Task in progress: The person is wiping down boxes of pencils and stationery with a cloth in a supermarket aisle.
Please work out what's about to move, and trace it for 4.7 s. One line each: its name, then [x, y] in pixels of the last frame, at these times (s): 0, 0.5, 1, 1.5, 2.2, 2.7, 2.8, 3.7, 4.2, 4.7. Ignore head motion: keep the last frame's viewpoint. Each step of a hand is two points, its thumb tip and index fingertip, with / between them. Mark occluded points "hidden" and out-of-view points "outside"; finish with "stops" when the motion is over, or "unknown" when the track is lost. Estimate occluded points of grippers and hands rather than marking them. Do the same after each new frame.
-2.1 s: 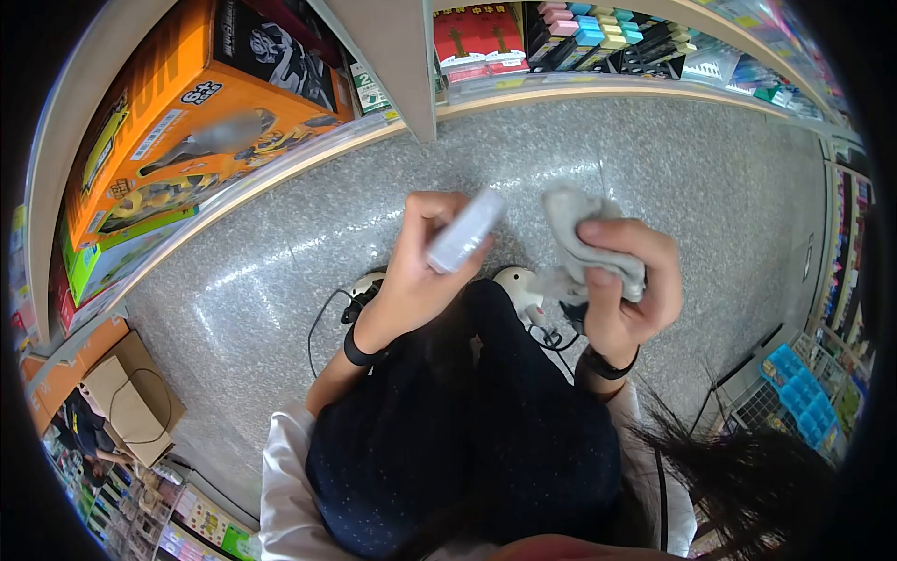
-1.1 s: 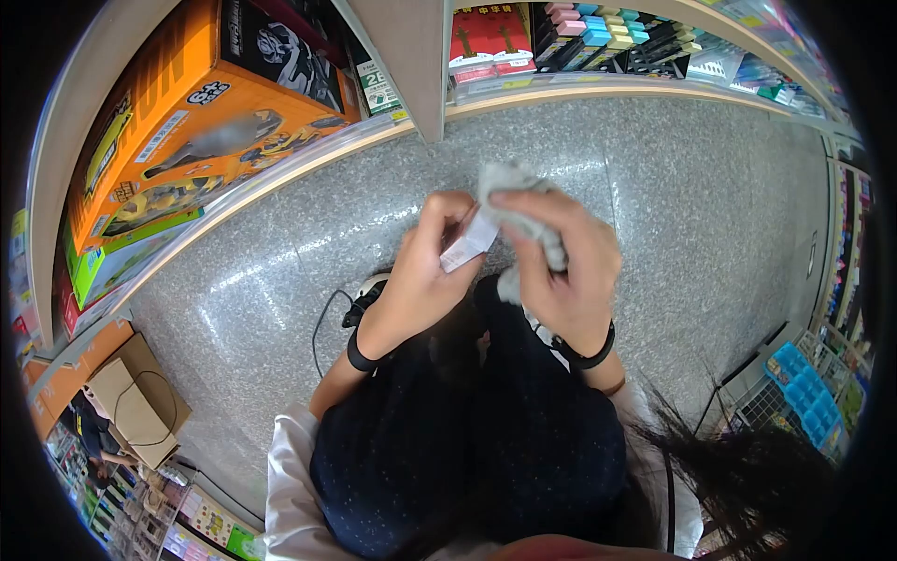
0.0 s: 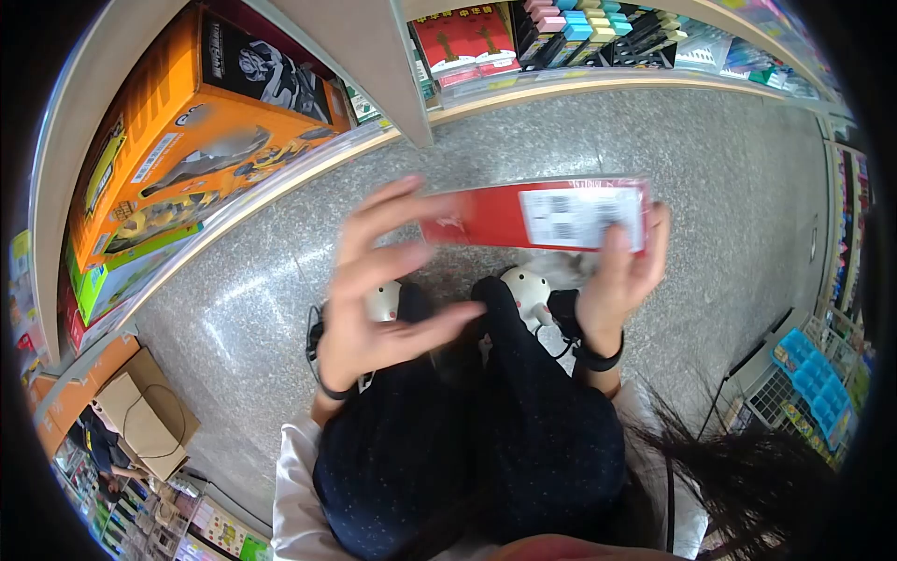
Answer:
red pencil box: [530, 216] [430, 261] [420, 243] [481, 263] [542, 112] [530, 90] [526, 83] [495, 34] stops
light grey cloth: [577, 264] [522, 211] [446, 269] [512, 291] [565, 222] [565, 182] [554, 178] [510, 130] [475, 139] [439, 150]
left hand: [463, 304]/[422, 230] [442, 232]/[433, 203] [456, 250]/[424, 217] [512, 281]/[490, 267] [531, 222]/[539, 182] [540, 187]/[550, 150] [539, 176]/[547, 144] [473, 137]/[488, 114] [367, 98]/[388, 100] [346, 86]/[394, 100]
right hand: [611, 225]/[618, 209] [510, 233]/[523, 205] [456, 287]/[426, 294] [501, 265]/[491, 281] [545, 128]/[525, 121] [532, 95]/[512, 100] [543, 78]/[518, 86] [510, 66]/[498, 89] [438, 119]/[436, 87] [435, 121]/[439, 81]

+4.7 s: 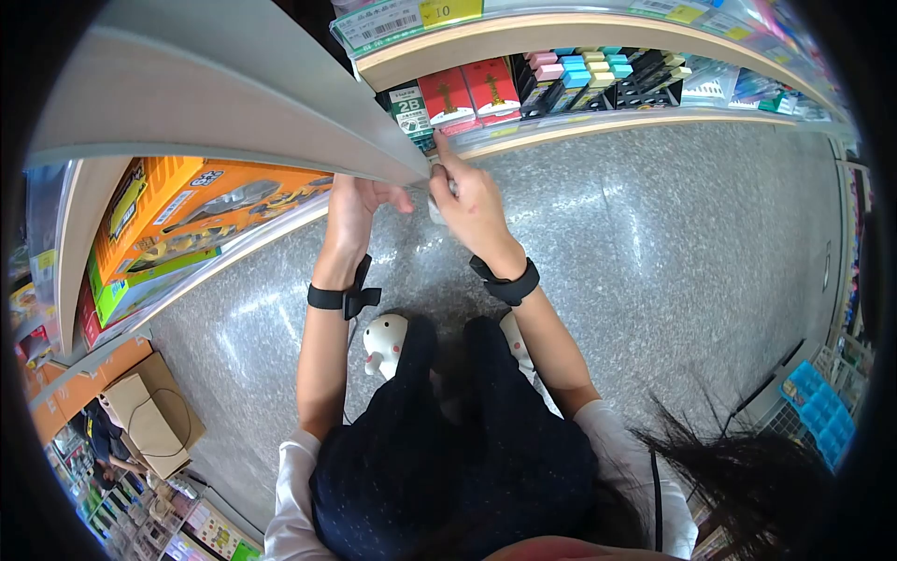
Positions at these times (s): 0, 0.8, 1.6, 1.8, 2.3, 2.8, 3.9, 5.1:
light grey cloth: [440, 201] [442, 209] [444, 196] [441, 192] [450, 186] [503, 293] [418, 234] [433, 228]
green 2B pencil box: [406, 105] [409, 110] [404, 104] [403, 101] [407, 102] [446, 176] [435, 321] [439, 311]
left hand: [350, 140]/[397, 152] [369, 140]/[370, 130] [370, 155]/[363, 137] [365, 154]/[359, 133] [347, 154]/[365, 138] [399, 205]/[429, 168] [390, 273]/[453, 264] [401, 249]/[466, 276]
right hand: [436, 173]/[441, 131] [427, 152]/[416, 149] [411, 117]/[409, 142] [399, 113]/[397, 135] [418, 103]/[415, 102] [484, 248]/[478, 233] [431, 291]/[407, 253] [438, 267]/[429, 229]

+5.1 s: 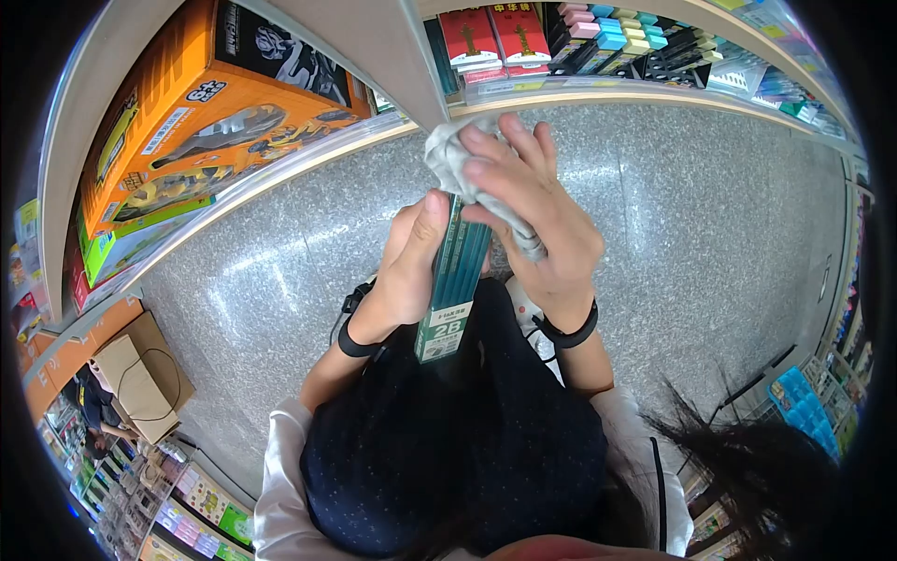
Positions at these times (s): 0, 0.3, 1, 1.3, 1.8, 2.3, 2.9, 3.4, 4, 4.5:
light grey cloth: [465, 161] [426, 238] [522, 229] [425, 196] [454, 355] [465, 184] [554, 228] [436, 237] [440, 348] [460, 165]
green 2B pencil box: [460, 259] [447, 248] [411, 239] [424, 266] [427, 241] [447, 289] [471, 260] [441, 249] [408, 242] [451, 250]
left hand: [425, 184]/[490, 224] [406, 171]/[470, 162] [353, 169]/[425, 114] [395, 199]/[438, 164] [387, 162]/[442, 166] [433, 192]/[475, 190] [461, 194]/[499, 209] [424, 165]/[471, 169] [358, 158]/[438, 142] [418, 175]/[479, 203]
right hand: [466, 207]/[464, 161] [448, 274]/[418, 250] [547, 224]/[530, 198] [436, 242]/[422, 236] [470, 350]/[469, 376] [460, 266]/[440, 257] [610, 234]/[602, 227] [439, 290]/[427, 283] [473, 343]/[468, 362] [481, 193]/[464, 146]

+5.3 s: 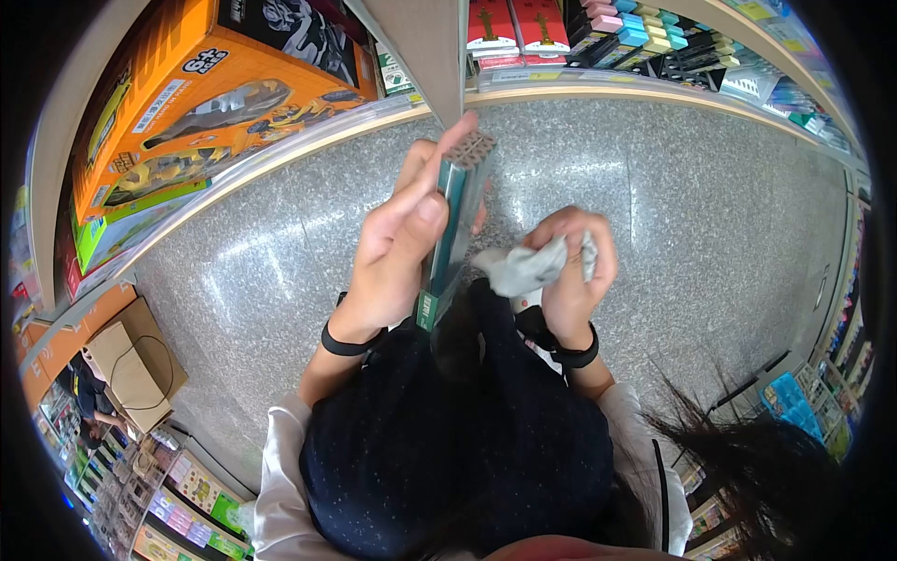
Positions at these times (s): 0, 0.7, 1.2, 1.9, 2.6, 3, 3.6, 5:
light grey cloth: [530, 265] [558, 227] [439, 230] [582, 205] [448, 322] [562, 217] [548, 279] hidden
green 2B pencil box: [453, 231] [457, 235] [439, 223] [440, 247] [434, 230] [419, 217] [467, 223] [130, 408]
left hand: [425, 189]/[459, 130] [415, 209]/[467, 131] [389, 140]/[446, 112] [391, 158]/[442, 115] [386, 154]/[452, 125] [345, 157]/[394, 105] [393, 237]/[335, 176] [236, 486]/[86, 355]
right hand: [570, 225]/[552, 222] [608, 202]/[596, 181] [445, 285]/[424, 276] [647, 197]/[632, 163] [483, 337]/[475, 348] [611, 183]/[578, 170] [542, 239]/[557, 206] unknown

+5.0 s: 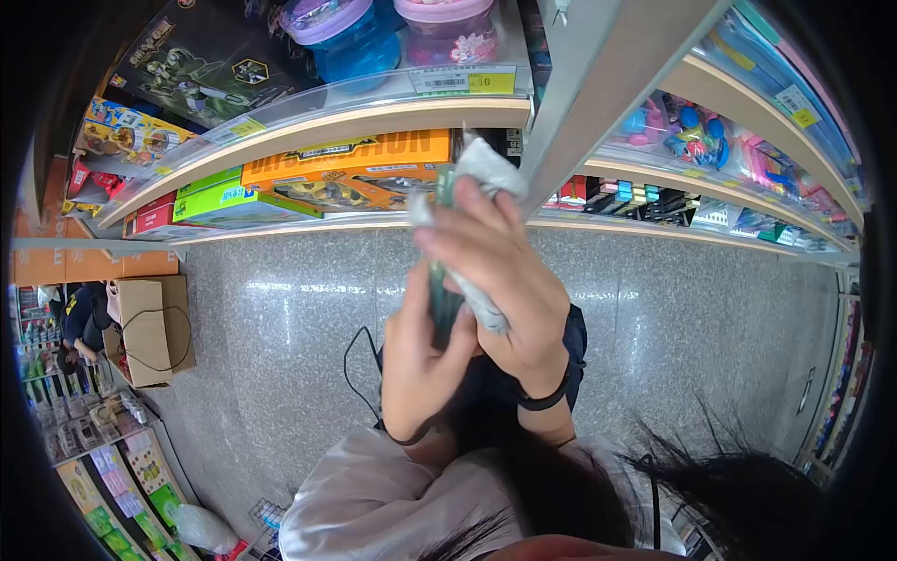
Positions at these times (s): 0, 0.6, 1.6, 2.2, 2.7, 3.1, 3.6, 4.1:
light grey cloth: [479, 189] [488, 216] [424, 261] [543, 270] [452, 270] [485, 270] [525, 228] [404, 247]
green 2B pencil box: [444, 266] [442, 250] [404, 251] [441, 269] [416, 291] [415, 296] [392, 256] [366, 241]
left hand: [468, 302]/[439, 244] [438, 292]/[414, 234] [406, 297]/[370, 257] [427, 297]/[412, 242] [397, 302]/[399, 262] [407, 301]/[406, 263] [393, 283]/[373, 250] [419, 307]/[371, 252]
right hand: [447, 270]/[432, 227] [445, 251]/[458, 185] [411, 259]/[439, 189] [588, 243]/[556, 185] [438, 260]/[460, 213] [473, 254]/[469, 223] [523, 211]/[557, 203] [409, 284]/[389, 224]

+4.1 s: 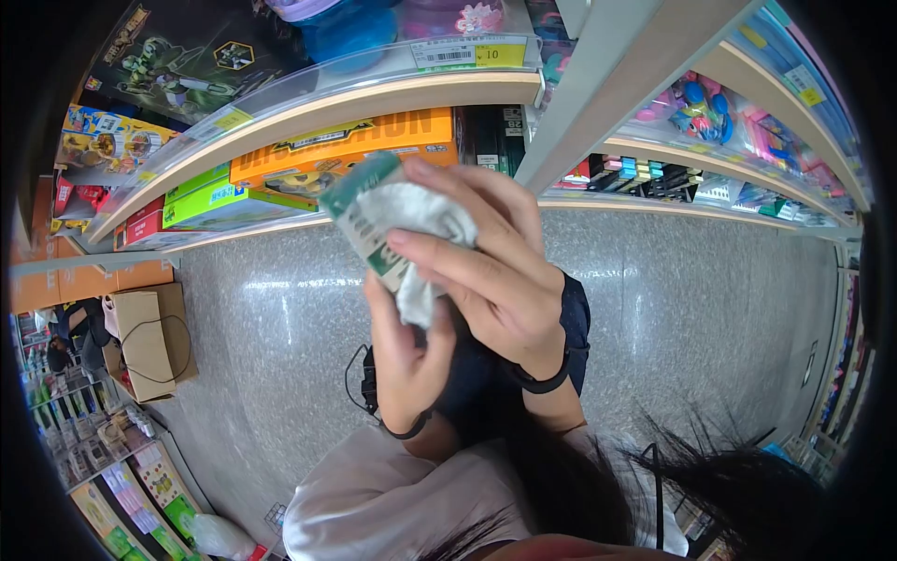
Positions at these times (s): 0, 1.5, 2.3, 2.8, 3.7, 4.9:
light grey cloth: [421, 236] [427, 354] [430, 249] [477, 209] [469, 171] [526, 254]
green 2B pencil box: [371, 231] [441, 237] [484, 224] [475, 249] [451, 304] [458, 242]
left hand: [433, 299]/[377, 243] [367, 271]/[438, 213] [481, 275]/[386, 188] [484, 316]/[373, 213] [404, 327]/[423, 233] [456, 265]/[440, 184]
right hand: [426, 276]/[405, 210] [464, 368]/[441, 367] [464, 305]/[446, 268] [491, 257]/[490, 221] [493, 247]/[491, 217] [535, 305]/[533, 276]

